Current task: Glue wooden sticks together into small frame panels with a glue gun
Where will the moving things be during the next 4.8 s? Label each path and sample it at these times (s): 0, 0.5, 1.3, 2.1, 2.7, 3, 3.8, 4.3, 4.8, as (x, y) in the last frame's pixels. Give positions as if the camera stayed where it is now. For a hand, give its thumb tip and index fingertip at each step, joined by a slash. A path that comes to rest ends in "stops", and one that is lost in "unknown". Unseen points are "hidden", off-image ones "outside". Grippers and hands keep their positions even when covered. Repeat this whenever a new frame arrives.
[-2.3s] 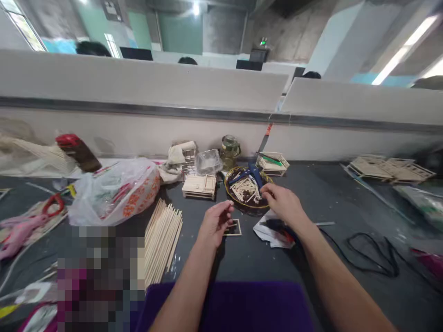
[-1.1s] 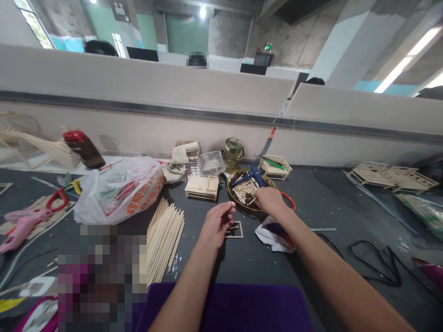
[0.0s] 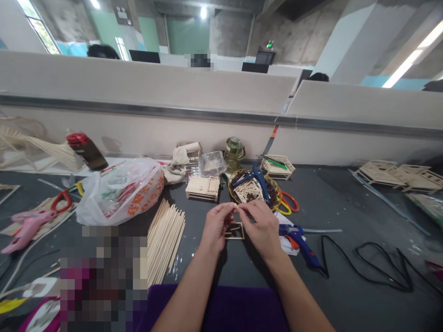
small wooden stick piece: (235, 207) (237, 208) (239, 208) (239, 206) (241, 207) (242, 207) (240, 206) (245, 209) (241, 208)
left hand: (235, 205)/(236, 206) (238, 206)/(237, 207) (239, 206)/(240, 208) (241, 207)/(239, 204) (243, 209)/(241, 205) (244, 209)/(241, 206) (241, 208)/(238, 204) (247, 212)/(244, 208) (242, 210)/(239, 204)
right hand: (242, 210)/(238, 210) (243, 210)/(242, 211) (244, 210)/(243, 210) (245, 209)/(243, 210) (245, 210)/(244, 211) (246, 210)/(245, 211) (259, 207)/(257, 217) (248, 212)/(246, 215) (262, 208)/(256, 205)

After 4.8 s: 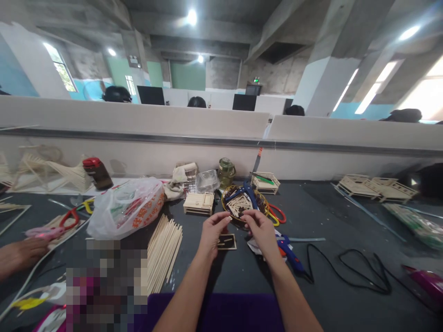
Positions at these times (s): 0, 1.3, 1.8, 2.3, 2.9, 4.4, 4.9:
blue hot glue gun: (285, 246) (285, 246) (285, 246) (285, 246) (285, 246) (271, 214) (254, 215)
right hand: (248, 216)/(244, 214) (246, 214)/(245, 218) (238, 220)/(235, 223) (247, 215)/(245, 219) (259, 207)/(257, 212) (266, 221)/(269, 222) (243, 220)/(250, 217)

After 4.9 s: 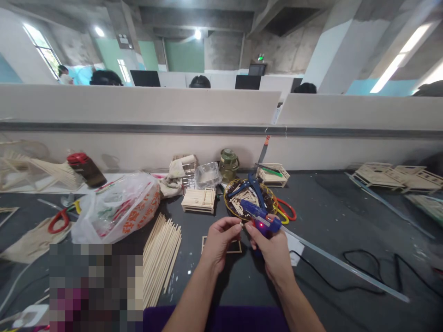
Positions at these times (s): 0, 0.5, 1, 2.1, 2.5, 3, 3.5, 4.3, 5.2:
blue hot glue gun: (263, 220) (263, 220) (263, 221) (275, 224) (271, 229) (273, 225) (268, 222) (269, 223) (274, 225)
small wooden stick piece: (242, 224) (245, 226) (245, 226) (237, 219) (228, 215) (232, 219) (246, 228) (248, 229) (232, 217)
left hand: (243, 226)/(240, 223) (245, 229)/(243, 226) (245, 229)/(243, 226) (238, 223)/(237, 218) (227, 217)/(226, 213) (234, 222)/(230, 217) (250, 233)/(245, 229) (248, 230)/(246, 229) (231, 219)/(229, 213)
right hand: (250, 225)/(257, 220) (248, 227)/(257, 221) (248, 227)/(260, 219) (263, 226)/(265, 223) (264, 234)/(267, 228) (256, 230)/(265, 221) (252, 230)/(259, 216) (252, 230)/(263, 215) (259, 229)/(253, 232)

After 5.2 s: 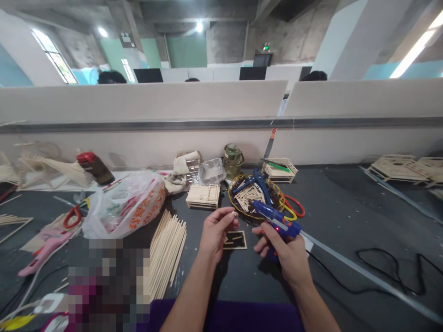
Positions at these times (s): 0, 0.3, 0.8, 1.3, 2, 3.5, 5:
blue hot glue gun: (279, 222) (265, 226) (255, 231) stops
left hand: (234, 215)/(233, 210) (227, 212)/(225, 207) (226, 211)/(224, 207) (227, 212)/(226, 208) (227, 212)/(225, 207) (227, 213)/(227, 208) (227, 214)/(228, 210)
right hand: (264, 225)/(257, 228) (259, 231)/(254, 239) (251, 236)/(252, 250) (251, 237)/(255, 253) (251, 237)/(254, 253) (252, 237)/(257, 255) (254, 236)/(262, 258)

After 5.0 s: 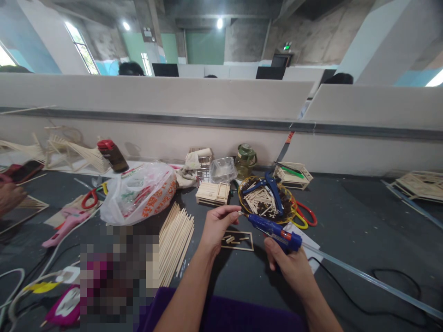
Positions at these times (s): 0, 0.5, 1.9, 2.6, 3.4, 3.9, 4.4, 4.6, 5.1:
blue hot glue gun: (278, 233) (278, 234) (321, 254) (307, 250) stops
small wooden stick piece: (240, 212) (240, 212) (247, 216) (246, 217) (246, 217) (251, 221) stops
short wooden stick: hidden hidden hidden hidden (258, 214) (254, 220) stops
left hand: (239, 213)/(240, 209) (241, 213)/(238, 208) (248, 217)/(246, 215) (249, 218)/(246, 216) (247, 217)/(247, 215) (253, 221)/(252, 219) (251, 221)/(251, 219) (252, 222)/(252, 219) (254, 223)/(253, 220)
right hand: (266, 238)/(271, 261) (267, 238)/(272, 261) (311, 252)/(311, 268) (278, 211)/(278, 218) (264, 214)/(259, 214) (258, 226)/(253, 225) (263, 224)/(256, 220) (260, 223)/(255, 223) (260, 223)/(257, 224)

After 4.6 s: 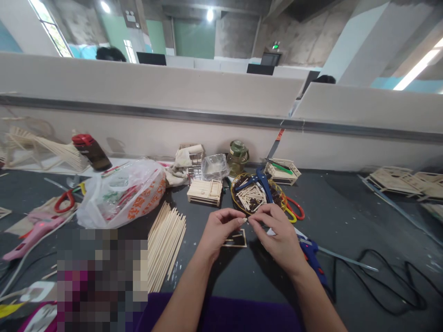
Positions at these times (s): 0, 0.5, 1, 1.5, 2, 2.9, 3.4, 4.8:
right hand: (254, 221)/(249, 221) (254, 221)/(250, 222) (252, 221)/(250, 223) (252, 220)/(251, 225) (269, 209)/(269, 213) (249, 217)/(245, 215) (252, 219)/(246, 217) (252, 221)/(246, 220)

